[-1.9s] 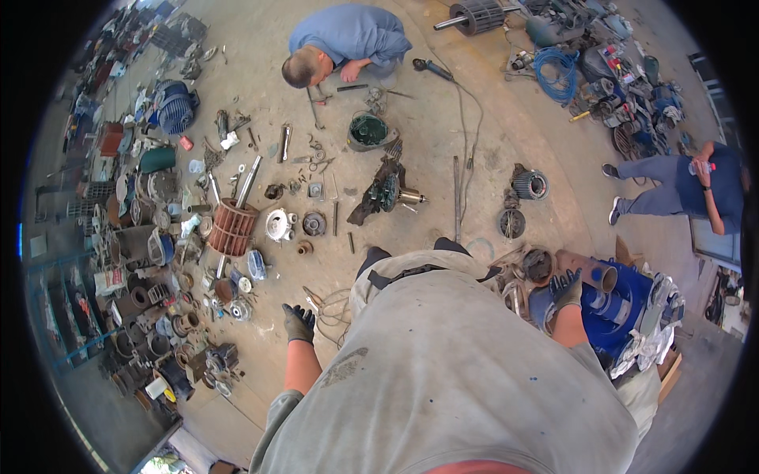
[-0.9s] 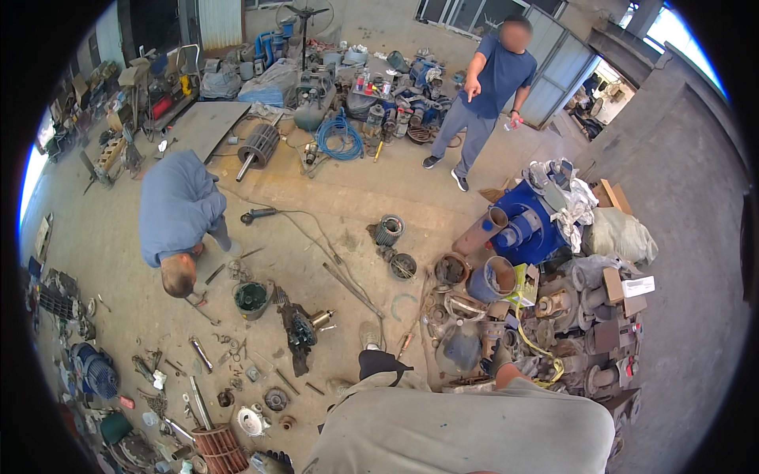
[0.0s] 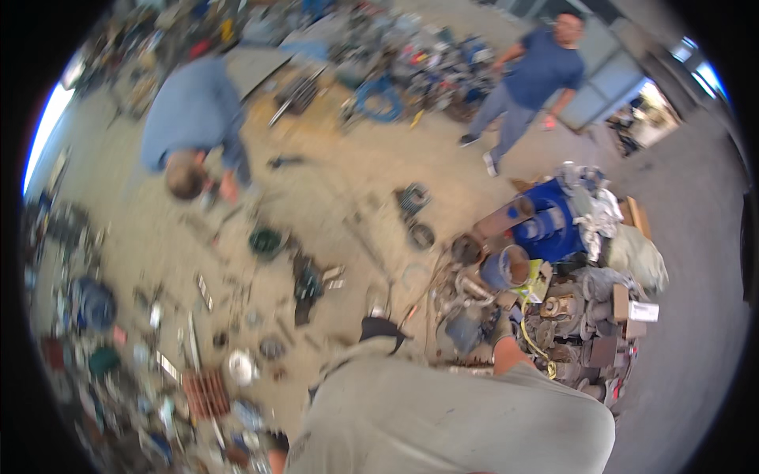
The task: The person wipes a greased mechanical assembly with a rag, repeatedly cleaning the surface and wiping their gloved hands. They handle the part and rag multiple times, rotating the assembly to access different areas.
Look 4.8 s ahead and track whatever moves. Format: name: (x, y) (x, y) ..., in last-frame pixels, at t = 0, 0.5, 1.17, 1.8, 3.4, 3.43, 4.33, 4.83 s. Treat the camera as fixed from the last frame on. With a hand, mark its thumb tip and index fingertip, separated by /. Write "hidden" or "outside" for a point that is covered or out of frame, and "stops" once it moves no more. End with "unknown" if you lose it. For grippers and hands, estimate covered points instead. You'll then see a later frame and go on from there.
left hand: (249, 411)/(263, 410) (258, 430)/(274, 430) (264, 426)/(280, 426) (260, 426)/(275, 425) (259, 418)/(273, 419) (259, 418)/(273, 419) (266, 421)/(282, 422) (267, 421)/(283, 422)
right hand: (501, 304)/(491, 309) (507, 304)/(495, 311) (498, 288)/(488, 295) (500, 306)/(491, 314) (500, 292)/(490, 300) (500, 292)/(491, 300) (498, 287)/(492, 295) (498, 284)/(490, 292)

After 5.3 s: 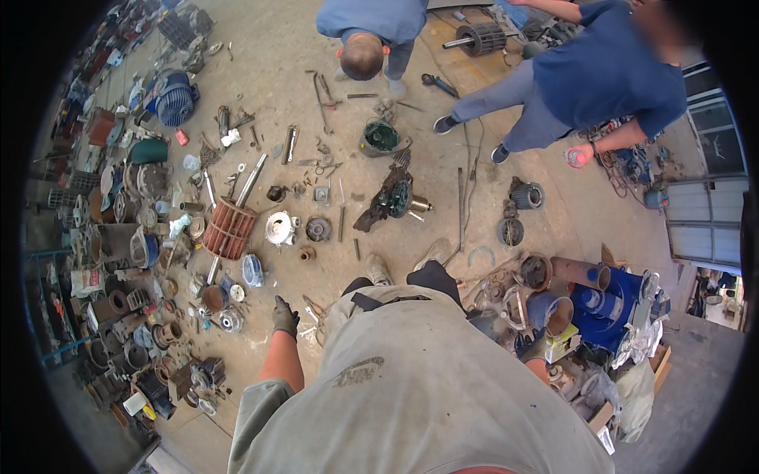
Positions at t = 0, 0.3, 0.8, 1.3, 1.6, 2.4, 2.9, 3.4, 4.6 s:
left hand: (275, 293)/(286, 302) (273, 291)/(284, 299) (278, 296)/(288, 305) (277, 298)/(289, 306) (278, 298)/(291, 306) (278, 284)/(286, 290) (295, 312)/(306, 315) (327, 359)/(338, 361) (312, 314)/(325, 309)
right hand: (544, 326)/(533, 327) (542, 326)/(531, 325) (544, 328)/(534, 329) (547, 322)/(537, 324) (546, 323)/(535, 322) (535, 319)/(524, 319) (540, 299)/(534, 291) (561, 260)/(549, 263) (529, 235)/(519, 240)

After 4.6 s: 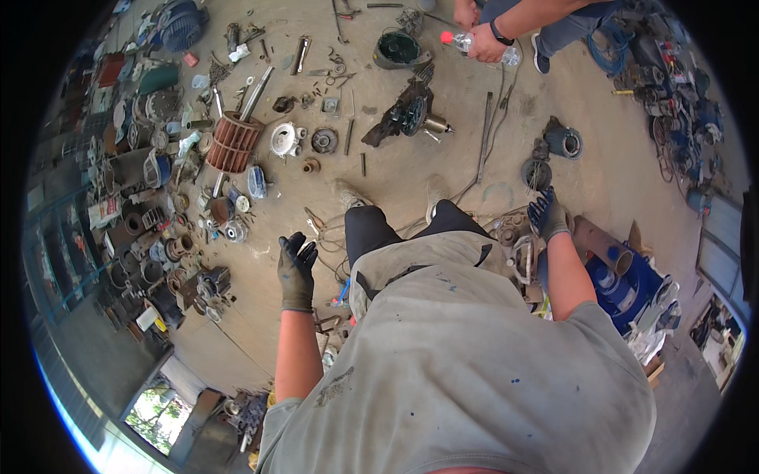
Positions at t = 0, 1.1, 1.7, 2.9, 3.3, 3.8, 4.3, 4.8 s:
left hand: (280, 241)/(299, 234) (359, 181)/(360, 180) (357, 175)/(358, 174) (359, 171)/(359, 171) (365, 170)/(363, 169) (363, 169)/(362, 169) (352, 166)/(351, 168) (335, 161)/(330, 166)
right hand: (551, 188)/(540, 189) (380, 189)/(389, 187) (375, 179)/(374, 181) (381, 177)/(382, 179) (392, 141)/(413, 132) (379, 112)/(374, 120) (370, 116)/(368, 124) (323, 125)/(327, 104)

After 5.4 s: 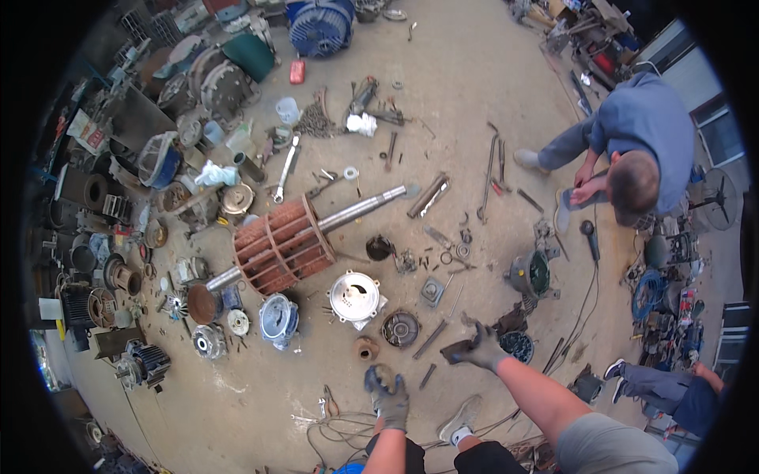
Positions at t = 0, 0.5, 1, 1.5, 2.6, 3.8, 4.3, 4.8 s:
left hand: (399, 380)/(369, 370) outside outside outside (230, 473)/(201, 462) (240, 333)/(203, 323) (331, 171)/(305, 184) outside
right hand: (458, 361)/(470, 320) (574, 406)/(594, 382) (594, 371)/(597, 347) (596, 362)/(598, 337) (548, 472)/(549, 465) (564, 396)/(565, 390) (600, 322)/(591, 314) (582, 159)/(580, 171)

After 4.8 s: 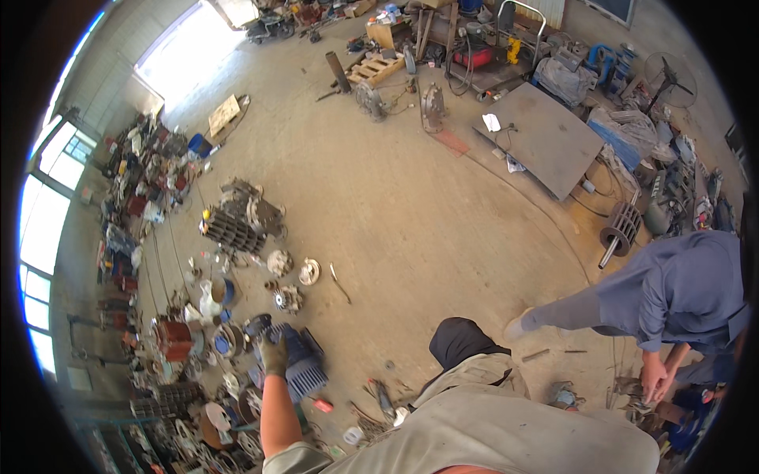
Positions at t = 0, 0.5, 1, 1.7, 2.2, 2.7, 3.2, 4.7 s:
left hand: (285, 338)/(271, 333) (309, 322)/(305, 328) (278, 230)/(284, 237) (267, 191)/(271, 196) (224, 178)/(226, 185) (190, 192)/(192, 198) (189, 196)/(193, 199) (165, 155)/(167, 153)
right hand: (552, 386)/(555, 380) (475, 219)/(483, 220) (397, 115)/(401, 116) (313, 77)/(315, 77) (262, 91)/(268, 90) (229, 115)/(237, 112) (173, 154)/(176, 154) (174, 181)/(173, 184)

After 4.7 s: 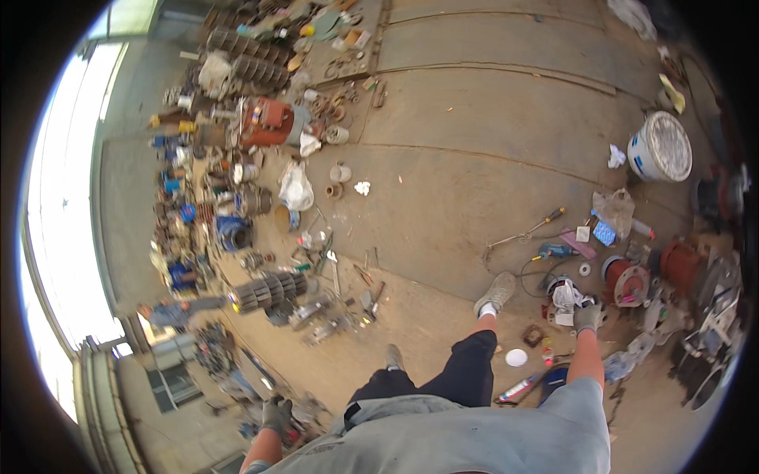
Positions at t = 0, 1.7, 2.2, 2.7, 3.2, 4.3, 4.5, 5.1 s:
crumpled white cloth rag: (567, 295) (305, 319) (300, 331) (292, 330) (338, 397) (305, 443) (305, 450) (255, 396)
left hand: (290, 402)/(283, 401) (248, 382)/(246, 377) (258, 363)/(259, 360) (245, 408)/(241, 389) (291, 433)/(288, 423) (271, 453)/(270, 451) (271, 457)/(271, 456) (231, 408)/(228, 405)
right hand: (581, 307)/(593, 295) (266, 320)/(274, 336) (252, 366)/(258, 363) (229, 341)/(234, 349) (286, 422)/(296, 421) (281, 456)/(280, 453) (280, 456)/(278, 452) (232, 412)/(235, 402)

